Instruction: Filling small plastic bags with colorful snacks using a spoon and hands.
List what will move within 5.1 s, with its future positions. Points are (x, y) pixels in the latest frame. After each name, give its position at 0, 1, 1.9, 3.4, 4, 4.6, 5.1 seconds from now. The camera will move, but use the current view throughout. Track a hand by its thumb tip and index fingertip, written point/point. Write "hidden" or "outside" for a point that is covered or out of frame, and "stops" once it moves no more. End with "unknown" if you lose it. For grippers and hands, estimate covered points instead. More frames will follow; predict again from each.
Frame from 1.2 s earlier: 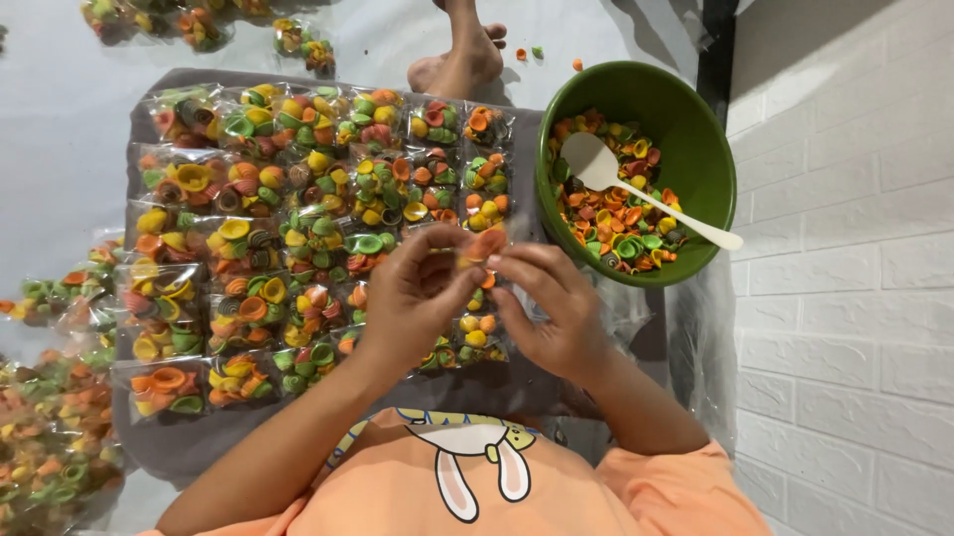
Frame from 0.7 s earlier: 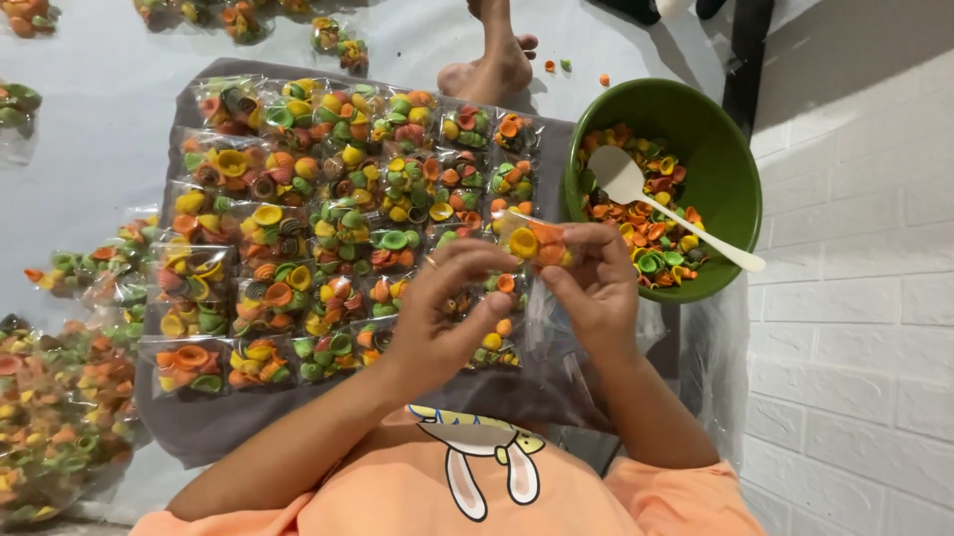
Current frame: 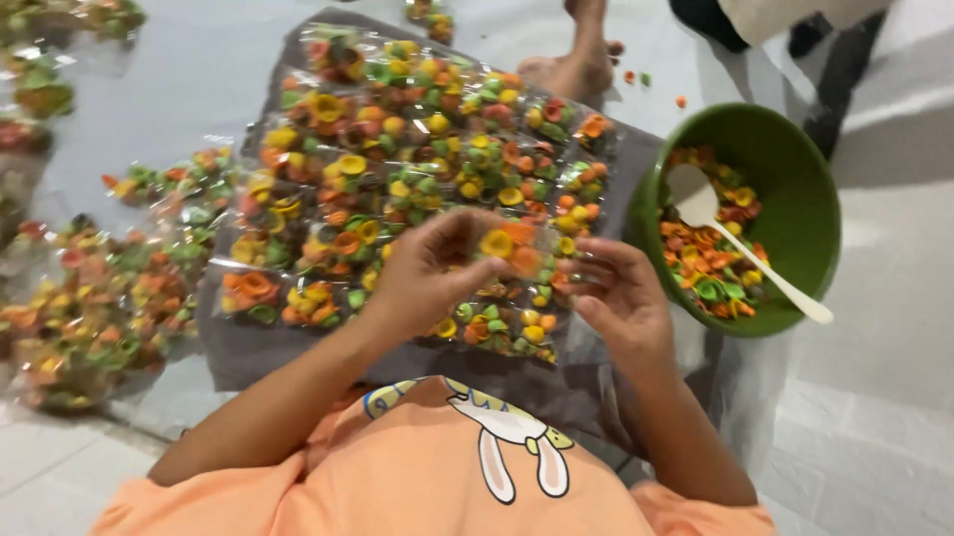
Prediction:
small clear bag of orange and yellow snacks: (514, 247) (230, 257) (269, 263) stops
small empty clear plastic bag: hidden hidden hidden (554, 322) (568, 308) (575, 336) (539, 278)
left hand: (506, 267)/(497, 219) (243, 266)/(209, 231) (218, 261)/(183, 196) (563, 303)/(557, 282) (554, 291)/(537, 283) (568, 362)/(574, 323) (517, 282)/(517, 225)
right hand: (575, 303)/(593, 248) (606, 318)/(617, 276) (630, 351)/(644, 318) (570, 324)/(570, 309) (593, 320)/(611, 294) (592, 347)/(591, 345) (679, 316)/(690, 293)

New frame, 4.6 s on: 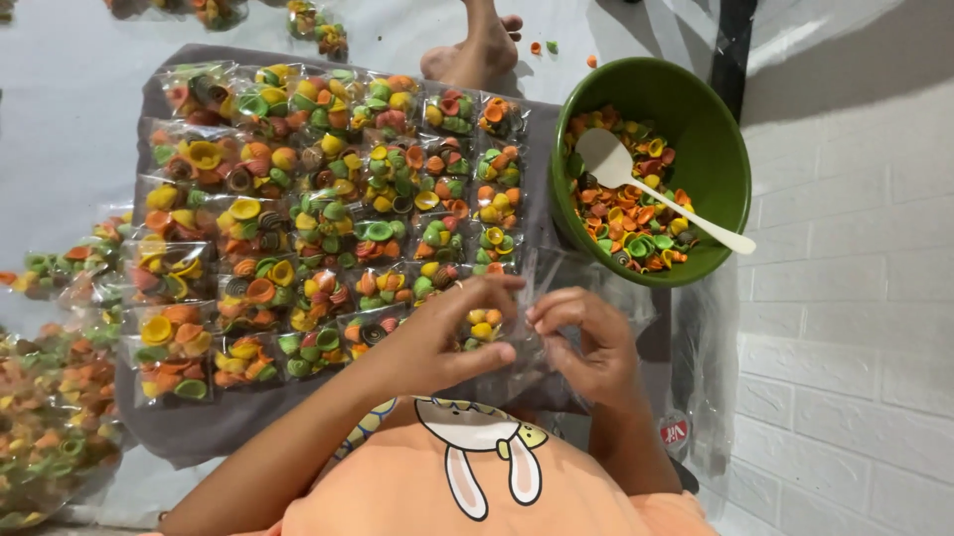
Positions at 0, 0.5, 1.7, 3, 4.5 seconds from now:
small empty clear plastic bag: (519, 328) (470, 278) (502, 307) (486, 295) (516, 325)
left hand: (514, 357)/(515, 315) (451, 286)/(435, 229) (480, 305)/(477, 303) (481, 303)/(482, 294) (499, 332)/(504, 285)
right hand: (540, 334)/(537, 331) (615, 285)/(621, 260) (519, 308)/(522, 318) (510, 325)/(497, 308) (504, 356)/(494, 334)

